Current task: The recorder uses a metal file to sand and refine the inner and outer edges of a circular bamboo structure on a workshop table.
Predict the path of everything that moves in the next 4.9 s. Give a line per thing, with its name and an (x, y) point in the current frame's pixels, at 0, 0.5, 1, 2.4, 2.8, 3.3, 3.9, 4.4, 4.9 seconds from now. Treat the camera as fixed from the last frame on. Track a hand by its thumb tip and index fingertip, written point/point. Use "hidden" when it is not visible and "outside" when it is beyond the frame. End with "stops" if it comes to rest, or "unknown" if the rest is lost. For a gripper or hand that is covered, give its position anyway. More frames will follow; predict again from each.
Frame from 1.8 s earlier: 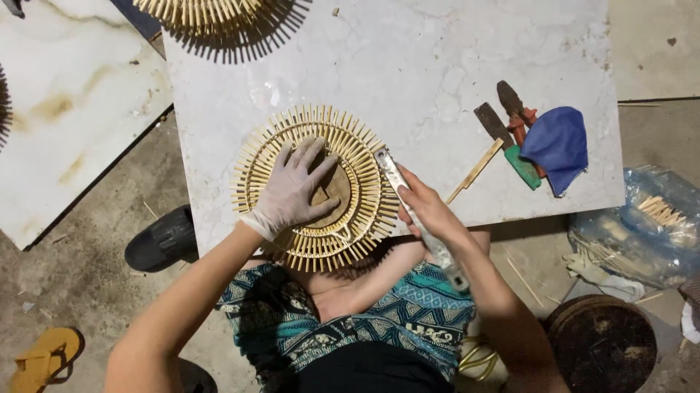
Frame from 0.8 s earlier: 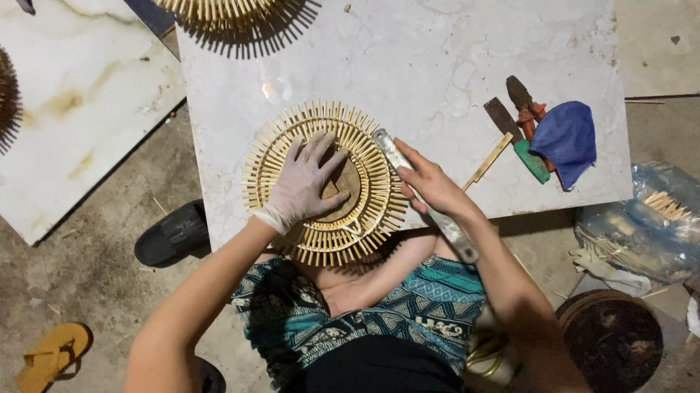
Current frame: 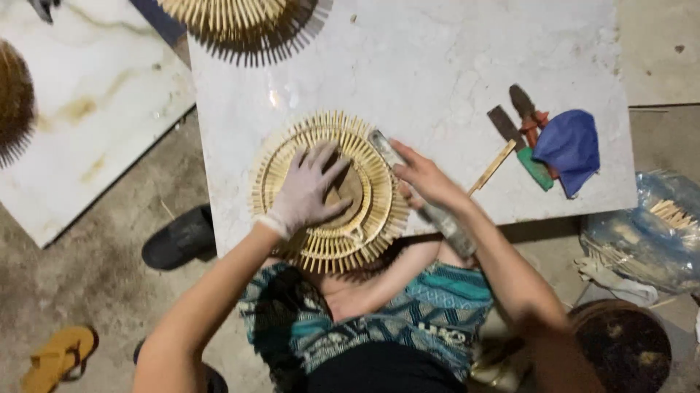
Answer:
round spoked bamboo frame with wooden center: (330, 192) (328, 184) (314, 175) (319, 181) (319, 178) (327, 179) (326, 196) (340, 194) (340, 197)
long flat metal file: (422, 194) (439, 190) (447, 214) (418, 232) (426, 230) (451, 197) (470, 143) stops
left hand: (348, 201)/(346, 155) (348, 187)/(334, 143) (337, 178)/(312, 128) (341, 182)/(311, 142) (340, 178)/(307, 140) (340, 177)/(303, 145) (310, 192)/(308, 172) (337, 131)/(323, 127) (340, 132)/(323, 128)
right hand: (415, 152)/(416, 125) (412, 165)/(412, 141) (429, 187)/(428, 158) (407, 204)/(407, 178) (416, 203)/(422, 176) (441, 175)/(456, 151) (448, 130)/(454, 115) (352, 132)/(371, 133) (353, 132)/(366, 134)

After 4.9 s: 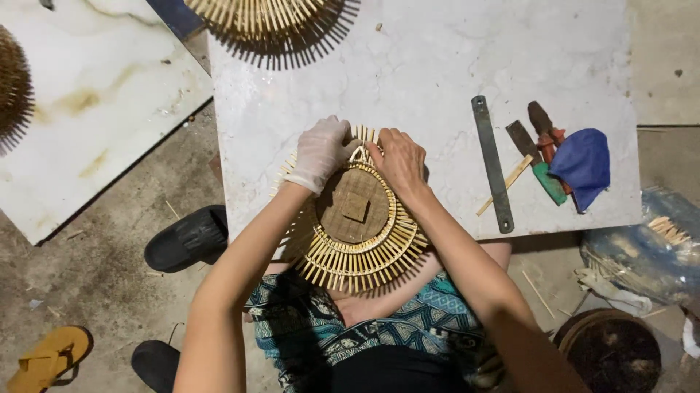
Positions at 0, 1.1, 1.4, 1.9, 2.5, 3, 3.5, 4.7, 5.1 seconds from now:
round spoked bamboo frame with wooden center: (354, 209) (347, 209) (351, 206) (343, 190) (337, 192) (342, 194) (335, 196) (345, 196) (346, 197)
long flat metal file: (492, 164) (484, 163) (486, 165) (442, 256) (435, 263) (443, 251) (455, 229) (443, 239) (444, 229)
left hand: (359, 144)/(342, 138) (352, 211)/(333, 170) (356, 212)/(340, 176) (349, 204)/(340, 163) (345, 208)/(340, 167) (347, 209)/(346, 168) (352, 211)/(328, 160) (363, 207)/(353, 147) (363, 204)/(350, 149)
right hand: (370, 144)/(384, 146) (461, 174)/(477, 160) (477, 166)/(496, 149) (431, 242)/(420, 225) (421, 242)/(422, 212) (430, 228)/(430, 200) (443, 208)/(437, 180) (435, 217)/(437, 191) (428, 206)/(422, 178)

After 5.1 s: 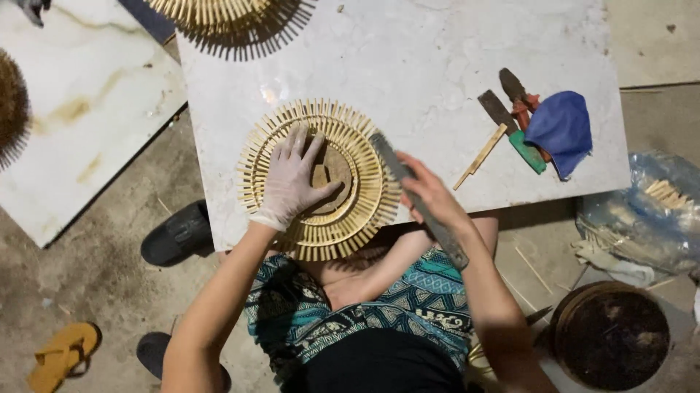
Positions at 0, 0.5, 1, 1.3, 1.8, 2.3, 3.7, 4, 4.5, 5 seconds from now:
long flat metal file: (419, 201) (431, 187) (432, 172) (419, 153) (429, 170) (434, 198) (405, 144) (421, 165) (432, 193) (434, 197)
left hand: (339, 184)/(318, 131) (332, 186)/(302, 133) (338, 188)/(312, 137) (337, 195)/(316, 143) (335, 183)/(302, 141) (333, 179)/(295, 135) (333, 187)/(309, 137) (334, 185)/(309, 135) (333, 183)/(307, 136) (332, 181)/(299, 126)
right hand: (401, 180)/(395, 154) (421, 165)/(420, 137) (413, 155)/(406, 129) (398, 147)/(386, 119) (403, 159)/(394, 131) (416, 181)/(412, 152) (372, 131)/(358, 108) (395, 153)/(384, 127) (408, 171)/(400, 145) (418, 175)/(421, 143)

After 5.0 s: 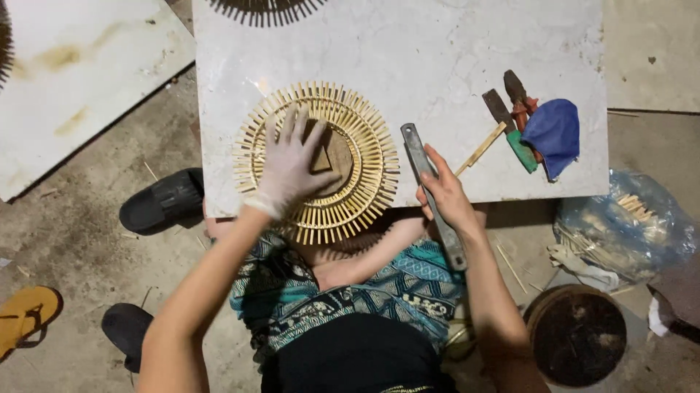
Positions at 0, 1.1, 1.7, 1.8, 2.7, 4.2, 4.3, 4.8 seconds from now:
round spoked bamboo frame with wooden center: (316, 163) (332, 154) (330, 151) (331, 153) (339, 155) (346, 151) (349, 154) (349, 155)
long flat metal file: (433, 196) (421, 230) (441, 218) (421, 228) (456, 210) (457, 176) (454, 162) (456, 153)
left hand: (338, 171)/(313, 113) (351, 154)/(335, 113) (339, 165)/(335, 125) (340, 168)/(339, 133) (369, 157)/(366, 115) (358, 203)/(369, 143) (358, 202)/(369, 147) (357, 194)/(368, 149)
right hand: (421, 174)/(425, 146) (424, 204)/(431, 177) (432, 198)/(437, 170) (424, 200)/(431, 174) (438, 207)/(429, 178) (442, 155)/(441, 125) (436, 138)/(432, 113) (432, 132)/(421, 109)

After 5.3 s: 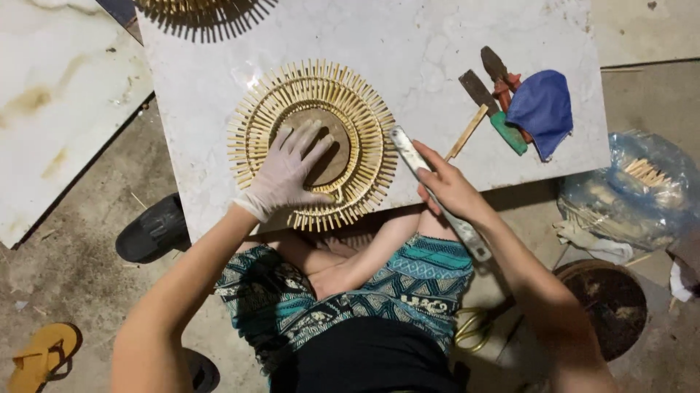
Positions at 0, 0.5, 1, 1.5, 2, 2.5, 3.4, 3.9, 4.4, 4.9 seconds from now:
round spoked bamboo frame with wooden center: (313, 145) (314, 156) (310, 154) (309, 156) (308, 155) (311, 156) (314, 155) (310, 157) (311, 163) (310, 155)
long flat metal file: (440, 194) (440, 198) (416, 232) (413, 215) (420, 215) (415, 214) (414, 207) (421, 216) (420, 228) (413, 217)
left hand: (331, 204)/(330, 134) (349, 173)/(313, 128) (350, 183)/(319, 129) (340, 199)/(328, 139) (346, 195)/(315, 130) (344, 193)/(317, 134) (345, 200)/(318, 142) (345, 198)/(320, 139) (345, 203)/(314, 144) (354, 198)/(316, 143)
right hand: (418, 175)/(411, 146) (426, 176)/(427, 145) (407, 204)/(412, 174) (399, 191)/(402, 162) (407, 189)/(408, 162) (400, 190)/(403, 163) (400, 180)/(402, 151) (410, 191)/(411, 163) (408, 202)/(411, 172) (410, 189)/(415, 161)

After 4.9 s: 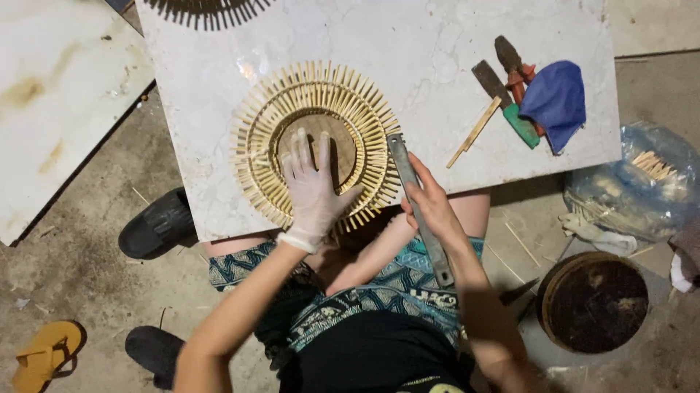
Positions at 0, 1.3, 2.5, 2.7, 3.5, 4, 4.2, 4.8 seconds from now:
long flat metal file: (421, 211) (444, 158) (427, 164) (428, 165) (430, 163) (434, 162) (430, 162) (435, 209)
flat notched bamboo stick: (475, 132) (405, 150) (394, 149) (395, 149) (395, 148) (400, 149) (397, 147) (440, 166)
left hand: (361, 191)/(323, 135) (321, 167)/(317, 130) (316, 164)/(306, 123) (318, 163)/(307, 121) (324, 163)/(315, 111) (327, 153)/(301, 109) (328, 153)/(302, 111) (337, 171)/(326, 117)
right hand: (418, 182)/(423, 154) (435, 158)/(435, 142) (416, 160)/(420, 146) (418, 160)/(423, 145) (420, 158)/(423, 144) (423, 157)/(427, 143) (421, 158)/(424, 143) (430, 176)/(400, 183)

